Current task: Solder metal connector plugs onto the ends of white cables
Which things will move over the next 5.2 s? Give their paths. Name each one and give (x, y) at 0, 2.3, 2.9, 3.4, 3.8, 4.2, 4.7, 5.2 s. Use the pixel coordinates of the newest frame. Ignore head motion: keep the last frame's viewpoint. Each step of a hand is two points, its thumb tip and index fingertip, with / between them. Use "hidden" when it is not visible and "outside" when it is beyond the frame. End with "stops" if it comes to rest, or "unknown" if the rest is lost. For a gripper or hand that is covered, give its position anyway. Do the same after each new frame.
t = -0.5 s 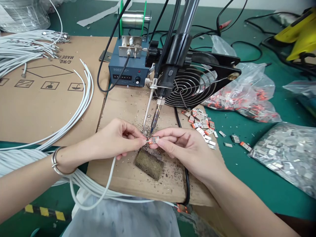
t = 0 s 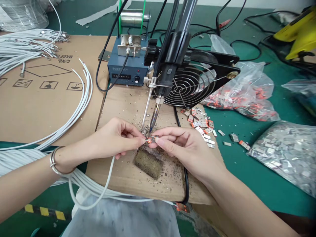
right hand: (154, 140)/(151, 137) outside outside outside outside outside outside unknown

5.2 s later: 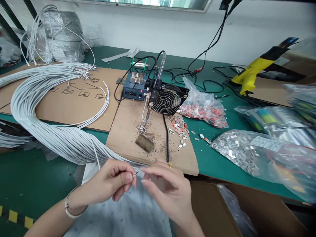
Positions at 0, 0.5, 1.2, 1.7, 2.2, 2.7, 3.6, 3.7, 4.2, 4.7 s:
white cable: (97, 157) (98, 157) (100, 154) (124, 148) (114, 152) (118, 145) (120, 145) stops
metal connector plug with orange insert: hidden hidden hidden hidden (184, 121) (148, 126) (149, 124) stops
left hand: (138, 173)/(132, 187) (143, 175)/(136, 190) (140, 169)/(141, 179) (126, 148)/(123, 153) (138, 129)/(138, 132) (141, 125)/(141, 130) (143, 124)/(144, 130) (143, 124)/(144, 130) (144, 124)/(145, 130) (144, 124)/(146, 128)
right hand: (140, 179)/(138, 172) (139, 177)/(142, 184) (141, 167)/(144, 174) (191, 129)/(186, 127) (184, 121)/(183, 125) (147, 126)/(146, 126) (147, 124)/(148, 126) stops

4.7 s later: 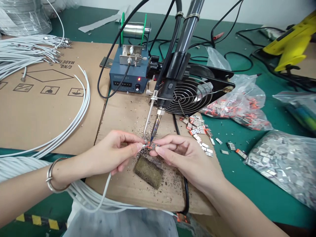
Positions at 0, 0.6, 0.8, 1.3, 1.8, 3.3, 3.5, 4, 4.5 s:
left hand: (144, 144)/(148, 147) (145, 144)/(144, 152) stops

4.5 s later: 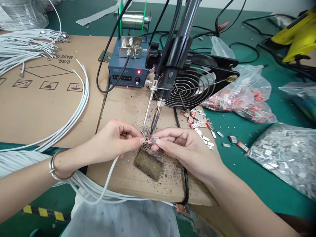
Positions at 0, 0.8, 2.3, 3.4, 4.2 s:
metal connector plug with orange insert: (154, 140) (150, 150) (152, 141) stops
left hand: (146, 141)/(145, 145) (146, 151)/(146, 155) (145, 142)/(145, 145) stops
right hand: (155, 142)/(151, 138) (156, 148)/(149, 149) (151, 142)/(149, 140) (153, 143)/(150, 142) (153, 143)/(151, 142)

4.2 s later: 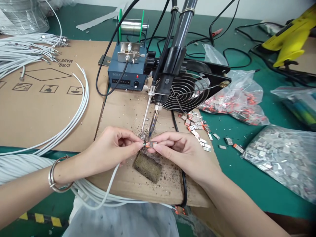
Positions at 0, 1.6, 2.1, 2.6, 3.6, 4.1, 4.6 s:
white cable: hidden (64, 133) (41, 111) hidden outside outside outside
left hand: (144, 145)/(144, 150) (60, 135)/(59, 136) (43, 123)/(57, 124) unknown

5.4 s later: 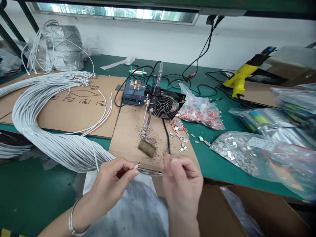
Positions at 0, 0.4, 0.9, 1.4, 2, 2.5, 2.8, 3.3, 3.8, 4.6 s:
white cable: (96, 158) (97, 160) (100, 156) (113, 170) (120, 149) (122, 148) (123, 146) (123, 147) (123, 146) (125, 143)
metal connector plug with orange insert: hidden hidden hidden hidden (183, 129) (182, 124) (153, 133) (150, 130) (150, 128) (151, 128)
left hand: (134, 170)/(134, 177) (132, 173)/(137, 183) (133, 167)/(135, 176) (133, 155)/(129, 161) (143, 132)/(141, 135) (144, 132)/(143, 135) (146, 131)/(144, 134) (146, 132)/(146, 135) (146, 131)/(147, 134) (148, 129)/(147, 132)
right hand: (163, 159)/(164, 165) (140, 172)/(141, 179) (172, 157)/(171, 163) (187, 126)/(190, 129) (185, 129)/(186, 131) (181, 124)/(180, 127) (154, 132)/(151, 135) (147, 131)/(147, 130) (149, 128)/(150, 130) (150, 127)/(151, 129)

